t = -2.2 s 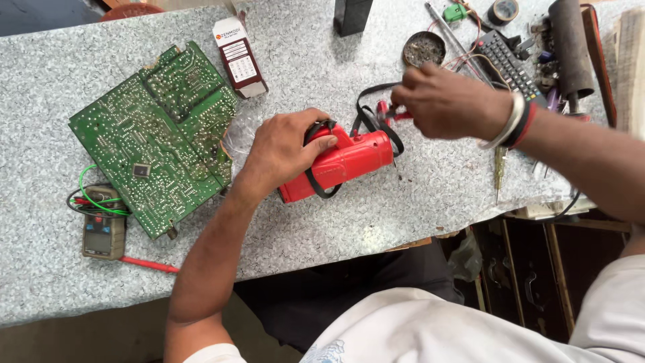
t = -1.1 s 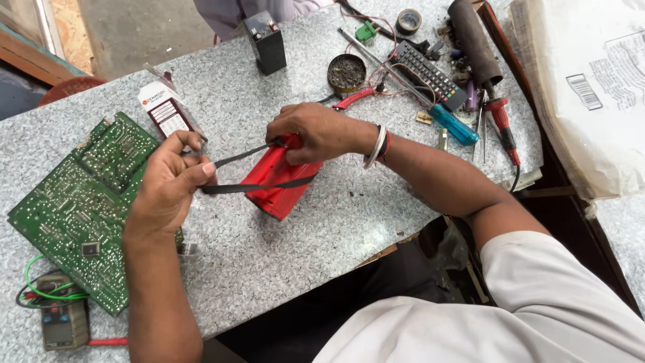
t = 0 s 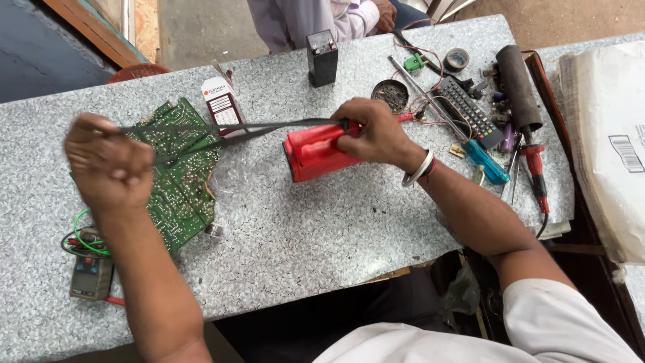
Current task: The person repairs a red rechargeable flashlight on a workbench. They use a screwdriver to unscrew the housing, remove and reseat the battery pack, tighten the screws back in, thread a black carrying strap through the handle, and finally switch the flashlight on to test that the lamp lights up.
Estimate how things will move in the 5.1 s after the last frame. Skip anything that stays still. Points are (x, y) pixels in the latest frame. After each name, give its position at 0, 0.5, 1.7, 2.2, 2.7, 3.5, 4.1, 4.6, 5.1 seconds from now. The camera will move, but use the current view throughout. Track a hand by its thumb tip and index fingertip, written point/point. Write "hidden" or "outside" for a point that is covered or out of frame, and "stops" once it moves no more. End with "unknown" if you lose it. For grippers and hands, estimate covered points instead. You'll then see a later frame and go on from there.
red rechargeable flashlight: (324, 151) (367, 115) (332, 178) (332, 178) (332, 178) (332, 178) (330, 171) stops
black carrying strap: (217, 133) (193, 132) (291, 129) (301, 110) (266, 116) (276, 134) stops
left hand: (94, 131)/(102, 126) outside (217, 152)/(200, 128) (193, 152)/(197, 143) (224, 144)/(240, 122) (285, 144)/(269, 132) (295, 158)/(285, 152) (293, 152)/(288, 150) (288, 157)/(292, 155)
right hand: (343, 137)/(337, 123) (387, 108)/(381, 97) (389, 90)/(384, 102) unknown

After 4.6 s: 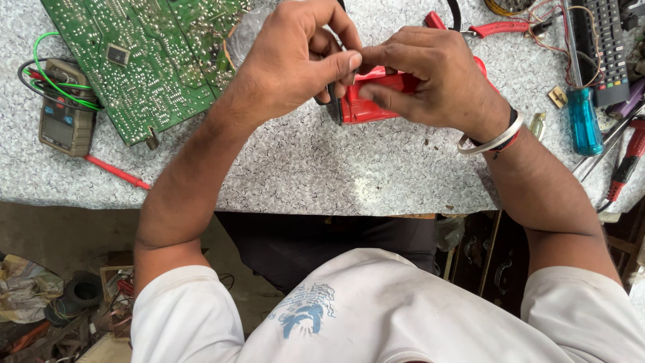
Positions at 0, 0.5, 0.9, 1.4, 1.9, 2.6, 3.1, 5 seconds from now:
red rechargeable flashlight: (393, 91) (393, 91) (394, 89) (392, 90) (409, 60) (405, 37) (406, 36) (372, 129)
black carrying strap: (342, 8) (341, 9) (342, 9) (340, 20) (340, 17) (450, 5) (450, 3) (373, 2)
left hand: (358, 55)/(351, 48) (349, 61)/(354, 58) (350, 73)/(356, 67) (341, 84)/(351, 67) (329, 81)/(339, 68) (339, 64)/(338, 61) (338, 62)/(333, 58) (368, 54)/(373, 57)
right hand: (370, 97)/(366, 64) (370, 109)/(364, 65) (374, 110)/(367, 66) (372, 110)/(368, 73) (375, 112)/(373, 84) (368, 92)/(375, 64) (370, 90)/(374, 60) (401, 33)/(398, 27)

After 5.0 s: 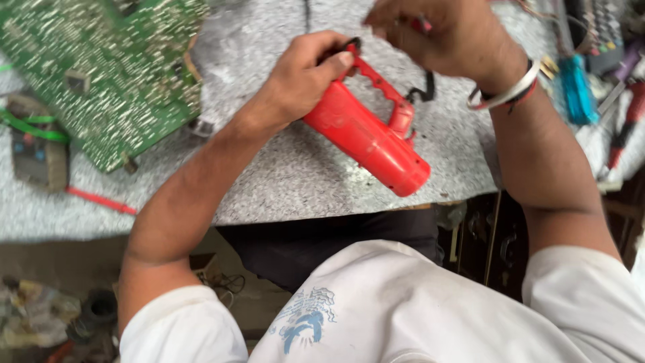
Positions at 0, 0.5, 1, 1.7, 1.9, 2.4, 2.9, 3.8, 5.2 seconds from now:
red rechargeable flashlight: (361, 131) (340, 144) (350, 158) (334, 168) (315, 161) (315, 156) (334, 144) (335, 153) (345, 138)
red-handled needle-nose pliers: (457, 24) (457, 24) (457, 24) (459, 115) (446, 109) (362, 94) (365, 62) (364, 63) (371, 53)
left hand: (347, 56)/(354, 57) (321, 69)/(331, 70) (333, 82)/(342, 84) (321, 96)/(323, 95) (302, 95)/(304, 91) (308, 89)/(306, 84) (330, 86)/(321, 70) (332, 97)/(323, 81) (330, 82)/(316, 74)

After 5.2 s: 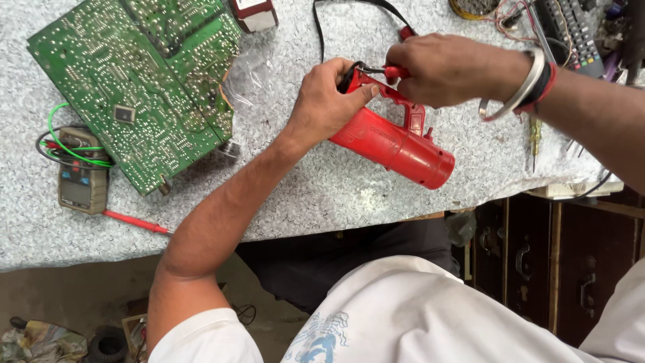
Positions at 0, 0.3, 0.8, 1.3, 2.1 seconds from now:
red rechargeable flashlight: (389, 138) (390, 140) (382, 148) (421, 167) (460, 276)
black carrying strap: (319, 20) (319, 20) (319, 20) (319, 20) (450, 300)
red-handled needle-nose pliers: (391, 72) (388, 73) (420, 57) (438, 62) (438, 62)
left hand: (375, 89)/(360, 84) (376, 88)/(360, 83) (369, 83)/(358, 85) (413, 156)/(389, 133) (468, 348)/(408, 250)
right hand: (398, 84)/(404, 80) (403, 81)/(405, 62) (413, 83)/(415, 57) (486, 164)/(445, 171) (496, 288)/(484, 287)

